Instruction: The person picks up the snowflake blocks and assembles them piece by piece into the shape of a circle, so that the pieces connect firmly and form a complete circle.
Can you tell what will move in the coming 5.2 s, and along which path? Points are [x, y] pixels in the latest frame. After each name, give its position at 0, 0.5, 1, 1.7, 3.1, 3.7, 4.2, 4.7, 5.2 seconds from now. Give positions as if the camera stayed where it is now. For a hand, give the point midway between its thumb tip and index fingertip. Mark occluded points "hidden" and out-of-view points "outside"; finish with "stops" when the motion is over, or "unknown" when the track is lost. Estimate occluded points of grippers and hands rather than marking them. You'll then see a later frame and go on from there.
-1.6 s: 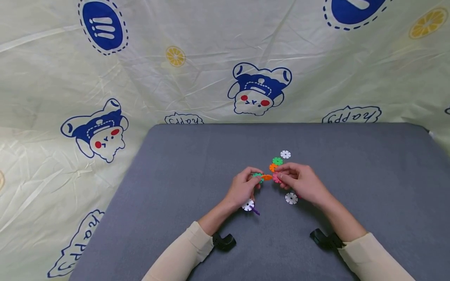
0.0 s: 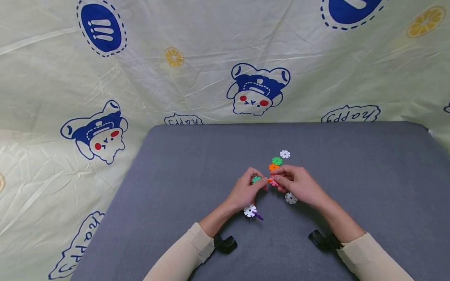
red snowflake block: [274, 181] [270, 175] [269, 174] [267, 174] [269, 176] [269, 175] [268, 175] [263, 177] [262, 176]
pale gray snowflake block: [290, 198] [290, 198] [291, 197] [288, 189] [278, 177] [277, 177] [276, 175] [273, 177] [270, 175]
left hand: [272, 178] [267, 174] [266, 173] [268, 169] stops
right hand: [279, 177] [282, 178] [293, 195] [293, 189] [284, 179] [284, 179] [283, 178] [286, 178] [303, 189]

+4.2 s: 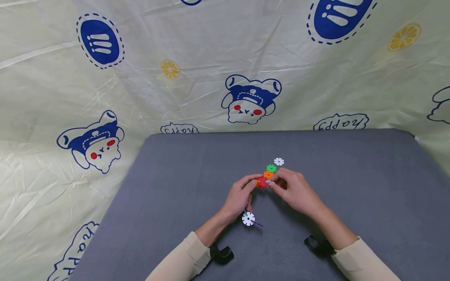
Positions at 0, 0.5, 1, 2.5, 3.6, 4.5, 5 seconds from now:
multicolored snowflake block chain: [250, 203] [247, 203] [247, 203] [246, 207] [246, 213] stops
pale gray snowflake block: [270, 183] [267, 184] [264, 182] [267, 186] [265, 188] [257, 182] [255, 181]
magenta snowflake block: [292, 200] [292, 200] [295, 198] [276, 190] [274, 191] [264, 181] [263, 180]
right hand: [276, 185] [280, 185] [297, 196] [280, 186] [278, 185] [304, 190] [312, 193]

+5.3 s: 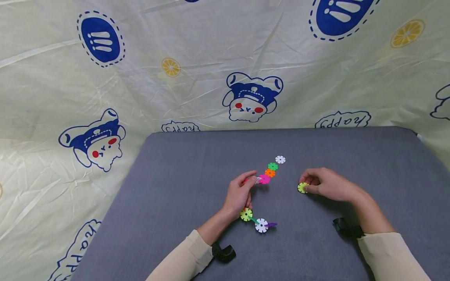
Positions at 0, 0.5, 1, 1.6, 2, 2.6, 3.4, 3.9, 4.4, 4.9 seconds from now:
yellow-green snowflake block: [303, 187] [283, 185] [277, 186] [275, 184] [274, 183] [271, 183] stops
green snowflake block: [272, 166] [272, 166] [272, 166] [272, 166] [272, 166] [272, 166] [279, 174] [281, 181] stops
right hand: [308, 186] [290, 184] [283, 184] [282, 186] [281, 185] [279, 177] [283, 173] [285, 178] stops

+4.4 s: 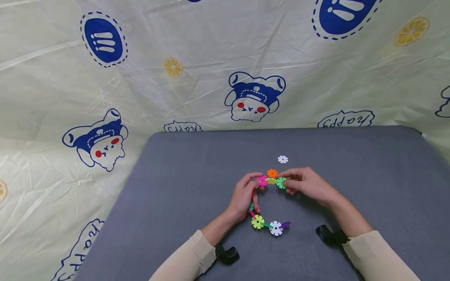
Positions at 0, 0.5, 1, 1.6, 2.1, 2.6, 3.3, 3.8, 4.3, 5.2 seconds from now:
multicolored snowflake block chain: [253, 214] [253, 214] [253, 215] [253, 216] [254, 217] [256, 218] [258, 223] stops
red snowflake block: [254, 194] [254, 194] hidden hidden hidden hidden hidden hidden [251, 204] [251, 204]
magenta snowflake block: [262, 181] [262, 181] [263, 182] [262, 182] [263, 182] [258, 181] [255, 189] stops
yellow-green snowflake block: [271, 181] [271, 180] [272, 183] [271, 183] [271, 183] [267, 181] [259, 183] stops
green snowflake block: [281, 183] [281, 182] [280, 183] [279, 184] [278, 183] [274, 180] [265, 180] stops
orange snowflake block: [272, 173] [272, 173] [272, 173] [272, 173] [272, 173] [272, 173] [273, 173] [274, 179] [278, 183] [274, 182]
right hand: [287, 179] [286, 178] [285, 180] [284, 181] [282, 181] [280, 174] [280, 171] [281, 176] [285, 182] [283, 184]

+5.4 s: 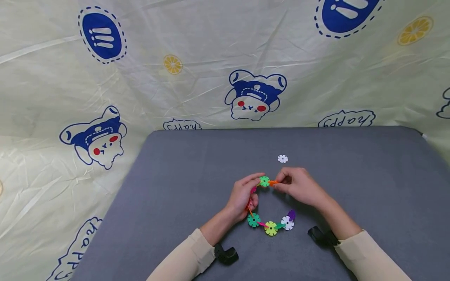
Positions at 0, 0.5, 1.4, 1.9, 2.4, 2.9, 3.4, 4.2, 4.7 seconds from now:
white snowflake block: [283, 158] [283, 158] [283, 158] [282, 160] [286, 165] [289, 175] [283, 184] [280, 187] [280, 187]
right hand: [282, 185] [280, 185] [285, 169] [289, 159] [292, 163] [294, 172] [286, 180] [284, 184] [284, 184]

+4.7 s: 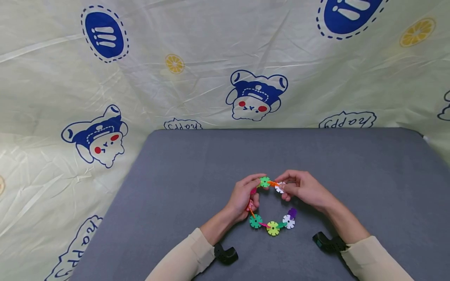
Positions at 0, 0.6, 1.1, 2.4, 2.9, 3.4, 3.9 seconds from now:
multicolored snowflake block chain: [262, 224] [262, 220] [265, 214] [266, 216] [267, 218] [268, 217] [270, 212]
yellow-green snowflake block: [258, 186] [255, 182] [251, 179] [255, 183] [256, 184] [257, 182] [258, 179]
green snowflake block: [264, 182] [261, 178] [256, 174] [261, 179] [262, 180] [262, 178] [264, 175]
orange snowflake block: [274, 183] [268, 179] [264, 174] [269, 180] [270, 182] [269, 181] [273, 177]
white snowflake block: [280, 187] [277, 181] [273, 175] [278, 182] [278, 185] [278, 184] [281, 181]
left hand: [270, 177] [266, 174] [260, 170] [266, 174] [267, 175] [267, 174] [263, 171]

